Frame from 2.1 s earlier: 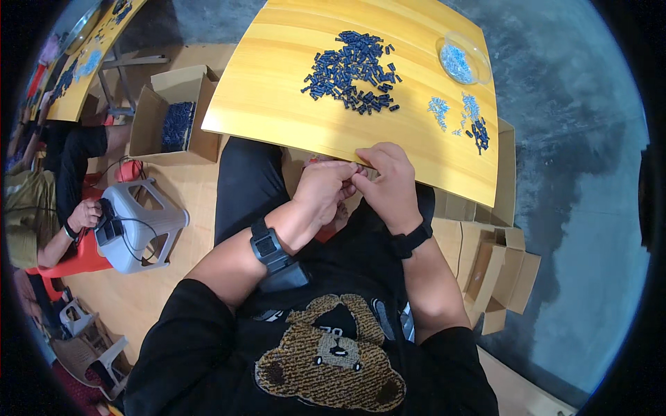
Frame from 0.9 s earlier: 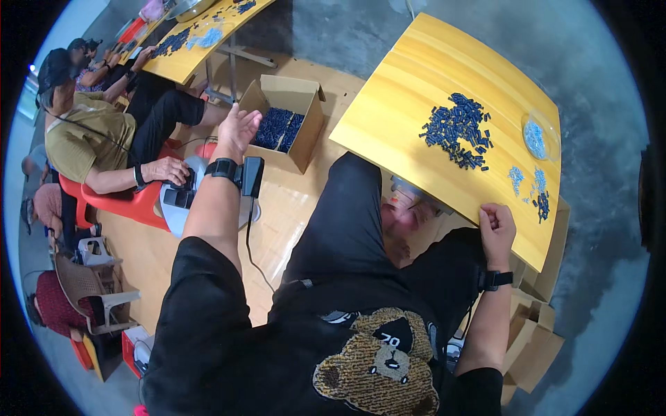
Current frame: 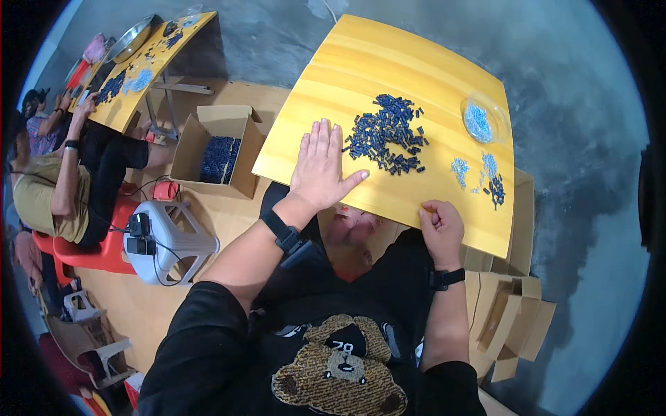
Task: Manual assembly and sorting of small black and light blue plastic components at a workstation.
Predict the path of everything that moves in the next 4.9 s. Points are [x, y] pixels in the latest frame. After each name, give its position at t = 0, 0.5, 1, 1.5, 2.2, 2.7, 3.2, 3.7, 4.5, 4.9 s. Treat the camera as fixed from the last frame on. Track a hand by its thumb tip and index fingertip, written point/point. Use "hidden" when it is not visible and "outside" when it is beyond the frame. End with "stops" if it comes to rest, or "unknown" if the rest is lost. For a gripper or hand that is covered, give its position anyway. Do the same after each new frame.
right hand: [422, 213]/[427, 209] [421, 211]/[426, 207] [425, 207]/[426, 206] [441, 198]/[435, 195] [442, 195]/[437, 191] [443, 203]/[439, 199] [444, 196]/[439, 193] stops

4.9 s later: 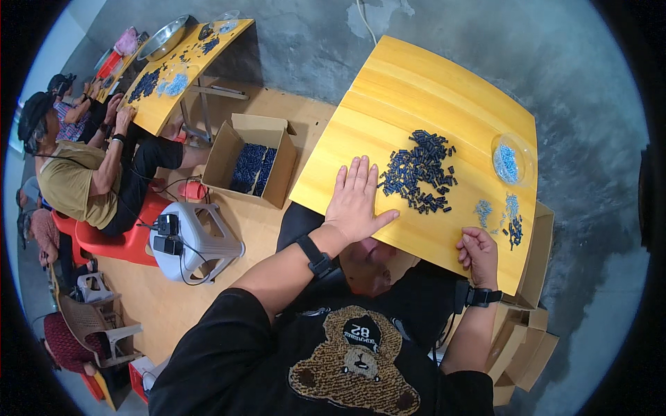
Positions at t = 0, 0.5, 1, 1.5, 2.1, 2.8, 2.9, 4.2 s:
small black plastic cap: [447, 209] [447, 209] [447, 209] [447, 209] [447, 209] [447, 210] [447, 209] [416, 229]
right hand: [466, 236]/[463, 231] [466, 237]/[464, 233] [464, 236]/[461, 232] [462, 235]/[460, 232] [449, 230]/[452, 228] [451, 218]/[456, 213] [451, 220]/[456, 213] [415, 235]/[418, 234]

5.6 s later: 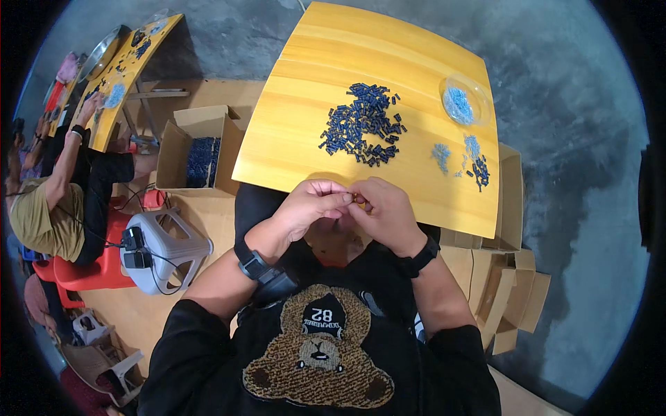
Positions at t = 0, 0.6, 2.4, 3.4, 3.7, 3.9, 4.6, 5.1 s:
small black plastic cap: [353, 198] [323, 162] [315, 164] [317, 165] [318, 163] [316, 162] [335, 160] [362, 199]
left hand: [347, 196]/[351, 196] [322, 165]/[326, 162] [314, 168]/[317, 164] [316, 169]/[319, 165] [316, 167]/[320, 162] [315, 167]/[318, 162] [336, 167]/[338, 165] [384, 226]/[380, 224]
right hand: [352, 204]/[355, 195] [387, 190]/[390, 181] [437, 156]/[435, 156] [427, 176]/[427, 175] [425, 175]/[428, 178] [429, 178]/[430, 179] [417, 202]/[415, 197] [412, 223]/[412, 215]

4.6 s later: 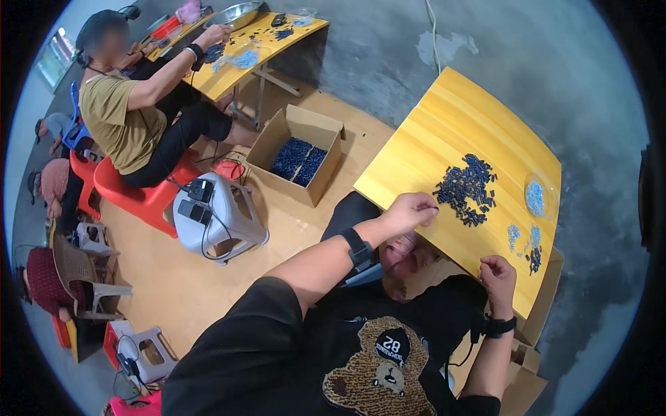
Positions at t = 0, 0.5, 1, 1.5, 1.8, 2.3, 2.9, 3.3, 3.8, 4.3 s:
small black plastic cap: [436, 208] [453, 245] [473, 294] [468, 289] [468, 289] [475, 289] [467, 285] [460, 282] stops
left hand: [436, 213]/[436, 213] [471, 268]/[466, 266] [472, 298]/[467, 299] [465, 296]/[463, 294] [465, 296]/[463, 294] [473, 294]/[469, 293] [463, 288]/[464, 284] [458, 286]/[459, 283] stops
right hand: [482, 265]/[482, 261] [481, 277]/[483, 270] [483, 292]/[484, 287] [475, 289]/[475, 288] [474, 291]/[475, 289] [483, 287]/[482, 284] [475, 286]/[474, 281] [472, 287]/[472, 285] [469, 286]/[468, 283] unknown

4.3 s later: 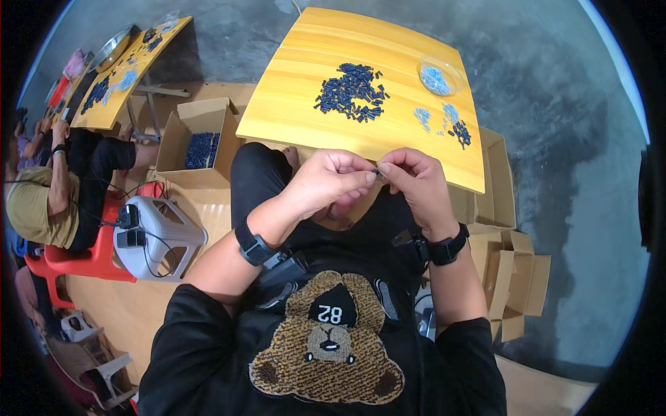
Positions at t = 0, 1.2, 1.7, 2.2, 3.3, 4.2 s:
small black plastic cap: [376, 172] [367, 171] [366, 170] [366, 170] [364, 166] [367, 157]
left hand: [370, 176]/[374, 175] [362, 175]/[367, 172] [363, 174]/[368, 174] [364, 174]/[367, 171] [361, 171]/[365, 167] [364, 160]/[370, 157]

